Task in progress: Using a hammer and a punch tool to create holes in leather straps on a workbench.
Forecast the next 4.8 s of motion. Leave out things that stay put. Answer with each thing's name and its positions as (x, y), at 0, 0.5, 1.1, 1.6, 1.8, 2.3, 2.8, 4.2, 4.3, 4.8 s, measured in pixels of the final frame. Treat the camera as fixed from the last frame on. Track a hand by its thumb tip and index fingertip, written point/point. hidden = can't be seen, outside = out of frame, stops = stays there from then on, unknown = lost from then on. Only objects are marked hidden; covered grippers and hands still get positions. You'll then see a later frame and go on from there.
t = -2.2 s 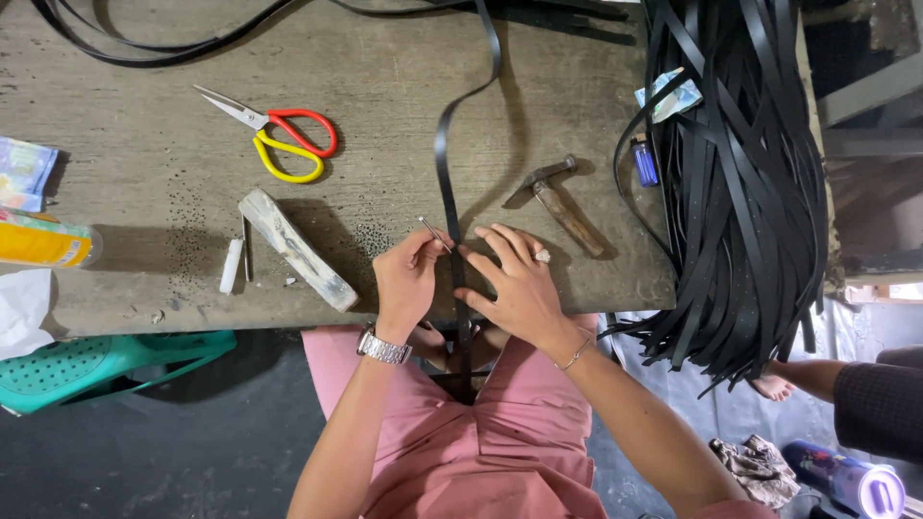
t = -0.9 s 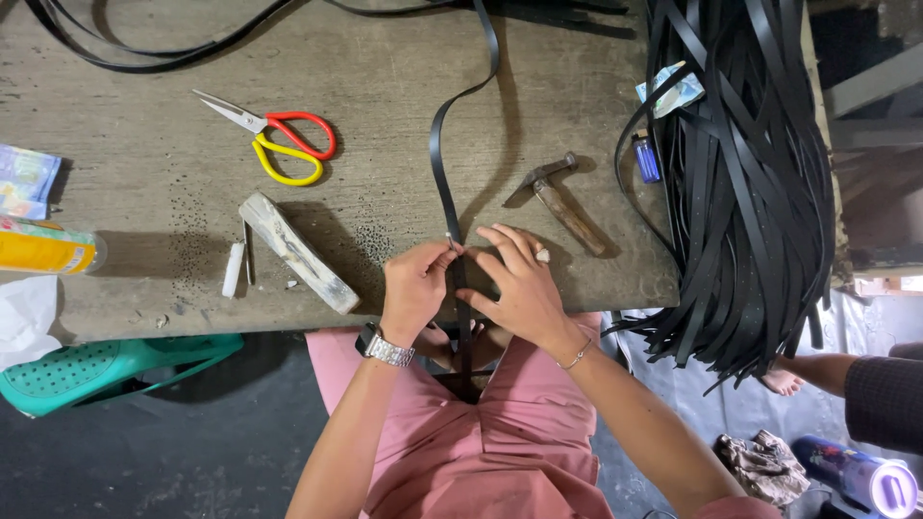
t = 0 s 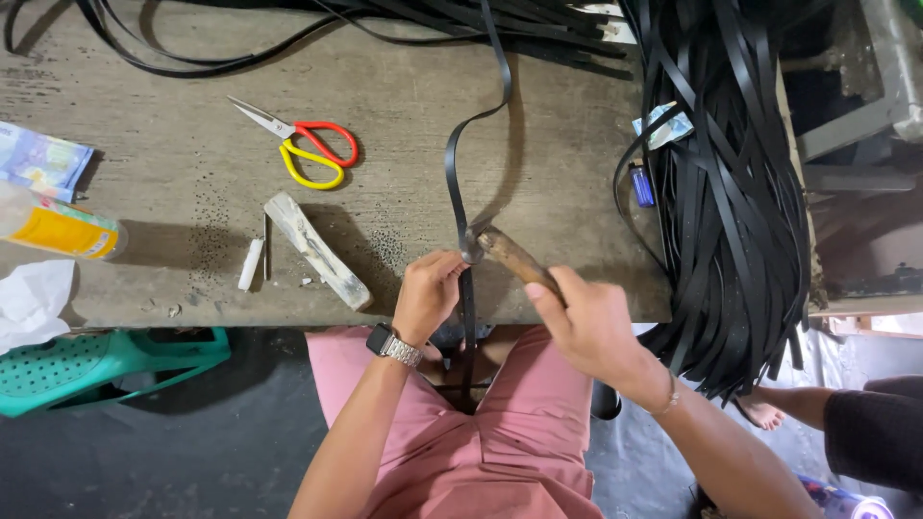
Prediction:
wooden-handled hammer: (516, 259) (548, 234) (562, 219) (562, 219) (562, 219) (562, 219) (544, 241) (568, 219) stops
thin metal hole punch: (466, 257) (472, 255) (466, 250) (453, 243) (456, 243) (465, 248) (468, 252) (458, 243) (436, 236) (456, 242)
left hand: (455, 264)/(469, 268) (461, 263)/(471, 264) (461, 256)/(463, 260) (450, 247)/(462, 251) (452, 247)/(464, 252) (454, 257)/(468, 253) (455, 260)/(470, 258) (454, 248)/(460, 251) (432, 237)/(445, 236) (455, 245)/(465, 248)
right hand: (529, 291)/(548, 291) (554, 269)/(572, 283) (463, 281)/(473, 256) (466, 289)/(477, 272) (466, 290)/(474, 270) (530, 252)/(548, 224) (529, 273)/(554, 285) (466, 278)/(470, 251) (467, 278)/(473, 256) (463, 292)/(474, 272)

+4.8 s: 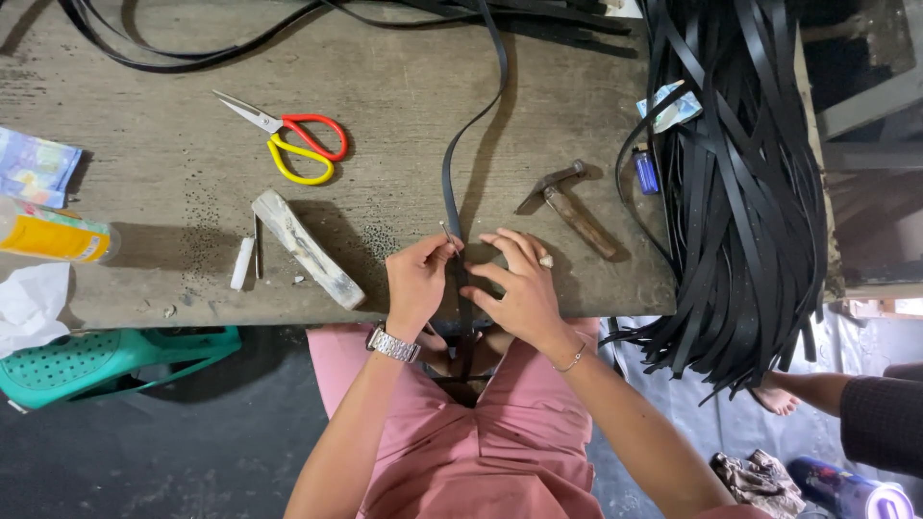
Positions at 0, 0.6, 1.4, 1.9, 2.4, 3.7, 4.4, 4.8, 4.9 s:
wooden-handled hammer: (568, 211) (568, 211) (543, 221) (528, 243) (560, 210) (562, 213) (561, 209) (530, 235) (503, 247)
right hand: (459, 289)/(470, 269) (460, 287)/(470, 269) (537, 250)/(554, 240) (514, 274)/(540, 268) (562, 236)/(573, 208) (461, 289)/(478, 249) (562, 233)/(586, 221) (530, 264)/(545, 258) (510, 274)/(528, 258)

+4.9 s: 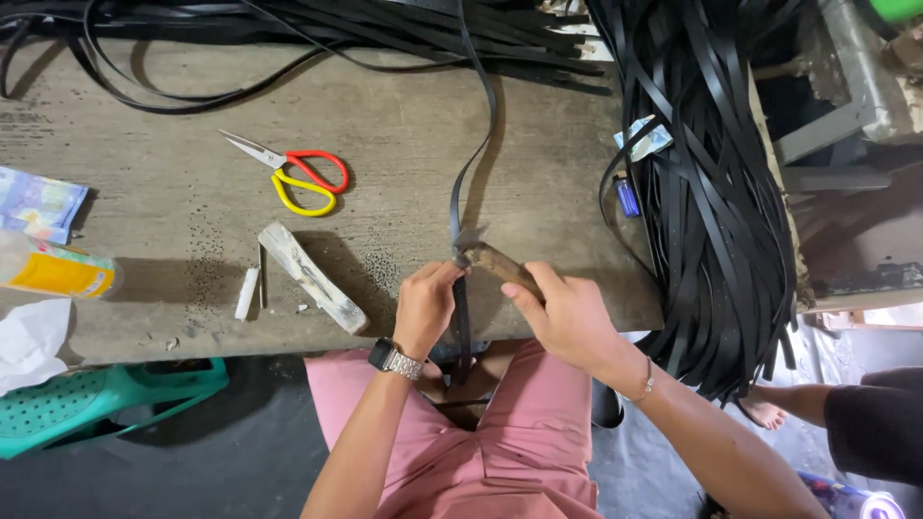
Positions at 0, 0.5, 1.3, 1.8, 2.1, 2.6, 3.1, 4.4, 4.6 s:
wooden-handled hammer: (502, 267) (519, 252) (553, 234) stops
thin metal hole punch: (464, 267) (466, 265) (427, 247) (450, 350) (468, 362) (422, 349) (484, 354) (477, 284) (477, 284)
black leather strap: (460, 179) (461, 179) (463, 178) (459, 186) (444, 201) (450, 219) (498, 198) (587, 285) (547, 193)
left hand: (446, 275)/(465, 276) (452, 273)/(466, 272) (433, 253)/(444, 249) (456, 370)/(462, 374) (469, 368)/(484, 371) (422, 364)/(442, 365) (486, 377)/(491, 384) (465, 173)/(473, 181) (342, 15)/(342, 17)
right hand: (508, 293)/(524, 277) (529, 281)/(544, 286) (460, 301)/(478, 271) (463, 299)/(476, 275) (492, 285)/(481, 265) (446, 445)/(444, 438) (502, 309)/(488, 277) (887, 301)/(869, 303) (819, 314)/(779, 308)

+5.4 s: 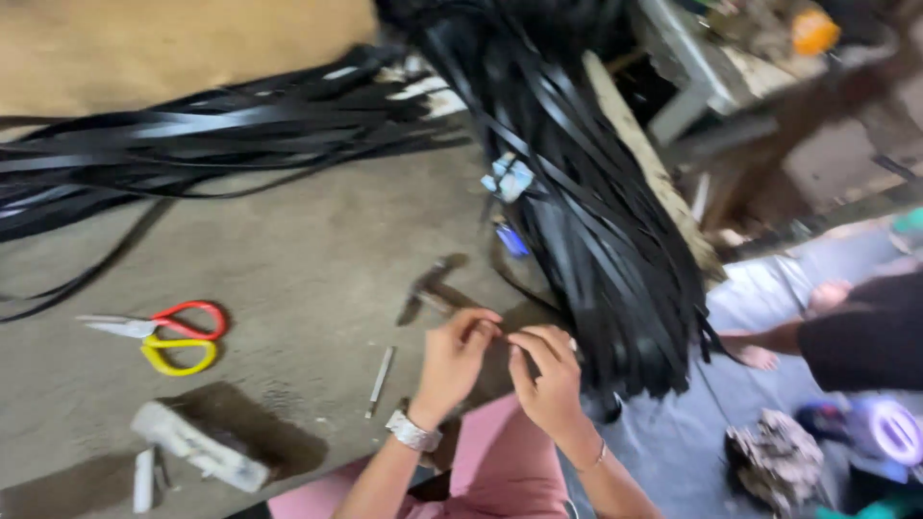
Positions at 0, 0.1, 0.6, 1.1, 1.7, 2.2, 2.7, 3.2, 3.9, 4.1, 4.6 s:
thin metal hole punch: (381, 381) (381, 381) (381, 381) (381, 381) (381, 381) (381, 381) (381, 381) (381, 381) (431, 395) (372, 448) (337, 442)
black leather strap: hidden hidden hidden (640, 366) (652, 412) (503, 300) (280, 242) (277, 258) (265, 271) (253, 292) (263, 281)
left hand: (482, 321)/(498, 319) (532, 342)/(548, 340) (579, 357)/(595, 356) (620, 378)/(625, 374) outside/(609, 518) (423, 485)/(437, 487) (363, 415)/(354, 399) (388, 451)/(375, 435) (385, 441)/(368, 428) (368, 475)/(375, 453) (338, 447)/(339, 437)
right hand: (513, 342)/(505, 336) (564, 357)/(557, 351) (643, 362)/(654, 356) (655, 398)/(646, 404) (670, 393)/(638, 382) (484, 304)/(436, 268) (328, 319)/(313, 307) (357, 382)/(338, 350) (414, 407)/(416, 407) (391, 453)/(380, 443) (375, 446)/(355, 403)

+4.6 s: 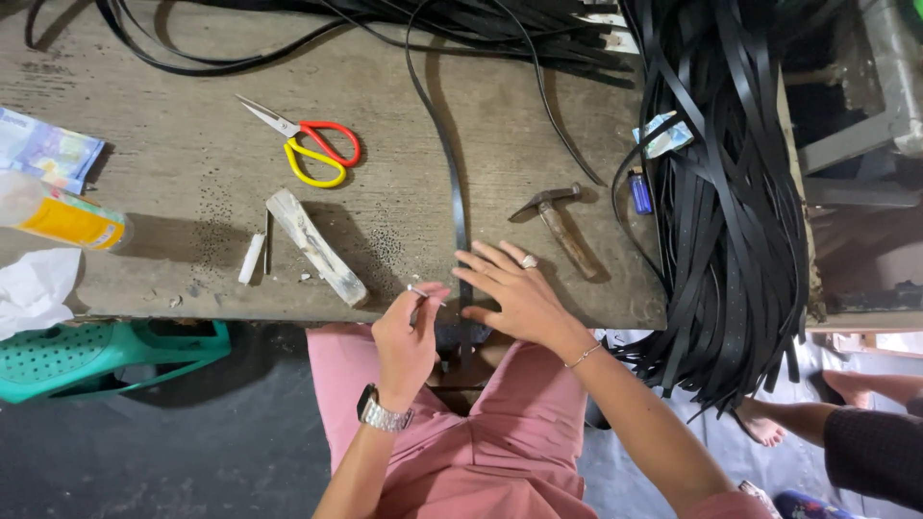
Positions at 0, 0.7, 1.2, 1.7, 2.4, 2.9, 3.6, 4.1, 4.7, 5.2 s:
wooden-handled hammer: (560, 231) (560, 231) (560, 231) (560, 231) (567, 225) (547, 278) (560, 228) stops
thin metal hole punch: (424, 294) (443, 256) (444, 254) (450, 255) (471, 267) (472, 263) (469, 263) (449, 246) (455, 247) (467, 257)
black leather strap: (433, 115) (449, 112) (452, 112) (452, 111) (448, 116) stops
left hand: (439, 291)/(442, 284) (445, 252)/(449, 243) (447, 251)/(453, 243) (454, 253)/(463, 255) (455, 265)/(476, 268) (459, 264)/(471, 273) (458, 265)/(475, 266) (449, 243)/(458, 250) (453, 249)/(464, 253) (455, 257)/(472, 264)
right hand: (458, 312)/(456, 267) (462, 297)/(463, 248) (461, 295)/(463, 248) (460, 294)/(465, 249) (556, 247)/(575, 245) (541, 309)/(554, 311) (534, 258)/(539, 232) (461, 297)/(467, 252) (460, 297)/(467, 252) (563, 253)/(585, 241)

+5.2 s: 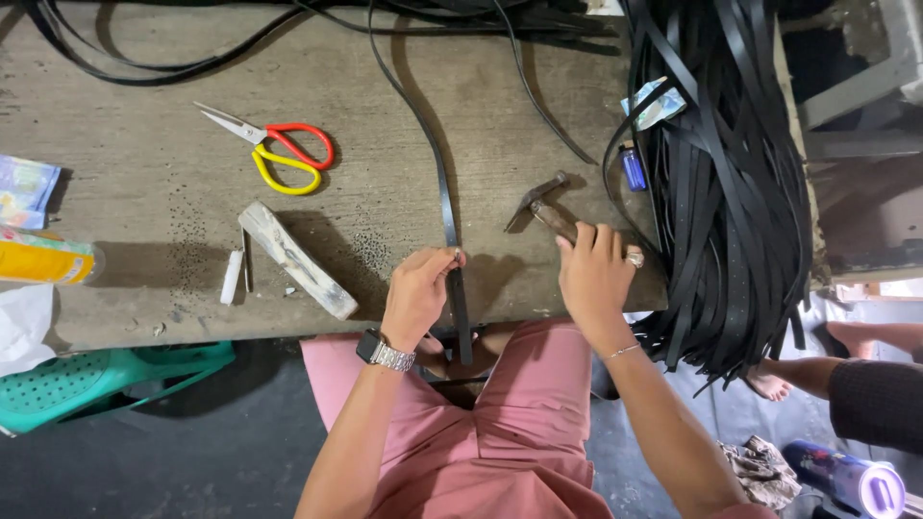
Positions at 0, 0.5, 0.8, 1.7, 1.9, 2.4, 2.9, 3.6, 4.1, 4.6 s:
wooden-handled hammer: (555, 219) (499, 256) (499, 260) (550, 213) (550, 213) (550, 213) (550, 213) (550, 213) (550, 213) (542, 220)
thin metal hole punch: (457, 255) (459, 259) (458, 263) (412, 244) (436, 256) (446, 259) (449, 261) (450, 260) (451, 260) (460, 267)
left hand: (443, 259)/(462, 264) (444, 261)/(460, 267) (446, 260)/(460, 269) (410, 243)/(424, 248) (436, 254)/(445, 263) (440, 262)/(456, 266) (443, 265)/(458, 271) (441, 266)/(458, 271) (439, 267)/(461, 270) (447, 270)/(466, 274)
right hand: (556, 243)/(578, 228) (519, 289)/(531, 289) (517, 293)/(532, 290) (453, 304)/(454, 264) (454, 316)/(460, 266) (454, 315)/(459, 265) (455, 316)/(461, 267) (454, 316)/(461, 266) (454, 316)/(462, 267) (545, 245)/(559, 228)

